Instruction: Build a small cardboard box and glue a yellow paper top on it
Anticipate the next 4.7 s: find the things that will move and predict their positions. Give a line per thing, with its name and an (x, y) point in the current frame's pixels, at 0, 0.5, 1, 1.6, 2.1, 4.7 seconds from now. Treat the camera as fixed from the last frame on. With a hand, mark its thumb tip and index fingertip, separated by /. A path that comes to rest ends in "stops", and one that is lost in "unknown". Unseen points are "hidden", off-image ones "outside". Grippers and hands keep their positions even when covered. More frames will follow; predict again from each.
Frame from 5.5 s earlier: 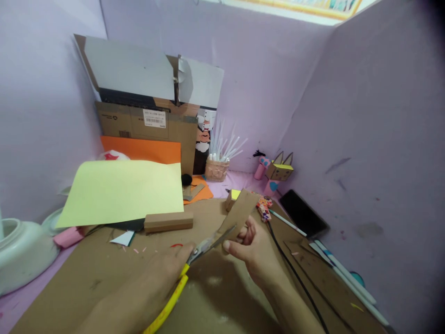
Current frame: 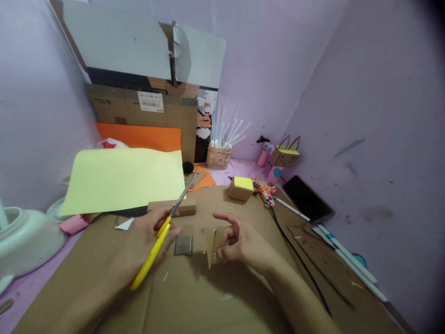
scissors with red and yellow handles: (169, 219) (188, 228) (152, 207) (198, 238) (188, 229) (192, 242)
brown cardboard strip trimmed to a triangle: (215, 247) (208, 267) (210, 270) (207, 261) (206, 240) (232, 220)
left hand: (178, 227)/(177, 218) (191, 252)/(195, 234) (171, 228)/(165, 214) (197, 262)/(207, 239) (200, 243)/(194, 224) (179, 251)/(196, 241)
right hand: (219, 258)/(212, 217) (211, 285)/(196, 233) (213, 290)/(198, 236) (210, 277)/(199, 236) (206, 244)/(213, 216) (231, 223)/(232, 219)

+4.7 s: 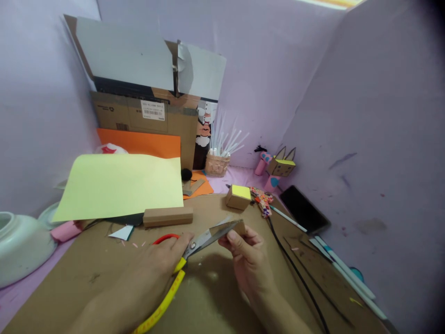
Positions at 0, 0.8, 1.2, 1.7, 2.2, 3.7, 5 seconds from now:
scissors with red and yellow handles: (188, 252) (187, 252) (186, 253) (187, 252) (176, 239) hidden (175, 253)
brown cardboard strip trimmed to a triangle: (229, 231) (224, 236) (224, 236) (225, 237) (229, 227) (199, 263) (205, 244)
left hand: (174, 263)/(192, 252) (174, 260)/(188, 252) (169, 264)/(188, 253) (175, 266)/(186, 264) (177, 247)/(182, 239) unknown
right hand: (228, 233)/(229, 229) (218, 239)/(218, 241) (218, 241)/(218, 243) (218, 239)/(219, 242) (226, 229)/(225, 227) (199, 269)/(202, 263) (207, 241)/(214, 249)

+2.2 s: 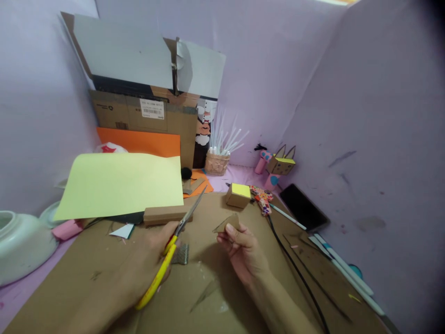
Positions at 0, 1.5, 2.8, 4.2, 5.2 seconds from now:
scissors with red and yellow handles: (176, 237) hidden (175, 250) stops
brown cardboard strip trimmed to a triangle: (228, 225) (198, 261) (204, 242) (202, 245) (206, 249)
right hand: (225, 226)/(225, 225) (199, 267)/(202, 260) (206, 239)/(214, 247) (203, 243)/(208, 245) (207, 240)/(213, 241)

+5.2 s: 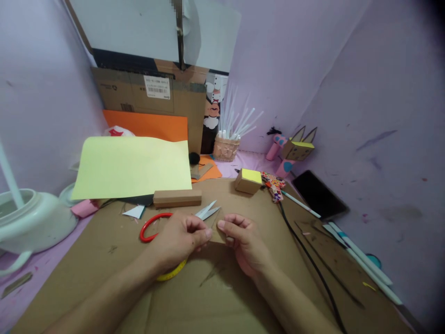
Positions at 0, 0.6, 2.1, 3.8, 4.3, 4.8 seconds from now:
scissors with red and yellow handles: (184, 231) (184, 231) (190, 224) hidden hidden (200, 230)
brown cardboard strip trimmed to a triangle: (216, 231) (214, 231) (238, 210) (243, 214) (243, 216) (240, 218)
left hand: (215, 232)/(208, 245) (213, 236)/(207, 244) (181, 240)/(189, 228) unknown
right hand: (217, 222)/(223, 224) (211, 230)/(216, 227) (233, 212)/(238, 214) (237, 219)/(241, 217) stops

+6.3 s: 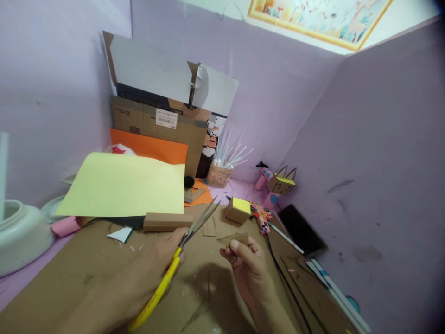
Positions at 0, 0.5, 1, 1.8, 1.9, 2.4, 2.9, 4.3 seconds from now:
scissors with red and yellow handles: hidden (176, 236) (178, 264) (172, 267) (172, 267) (172, 267) (172, 267) (192, 259)
brown cardboard strip trimmed to a triangle: (234, 239) (228, 241) (225, 249) (203, 272) (203, 276) (203, 262) (203, 261) (227, 249)
right hand: (232, 242)/(237, 241) (229, 238)/(236, 241) (224, 243)/(228, 247) (193, 277)/(191, 273) (192, 280)/(189, 278) (202, 265)/(202, 264) (203, 264)/(203, 263) (231, 245)/(230, 241)

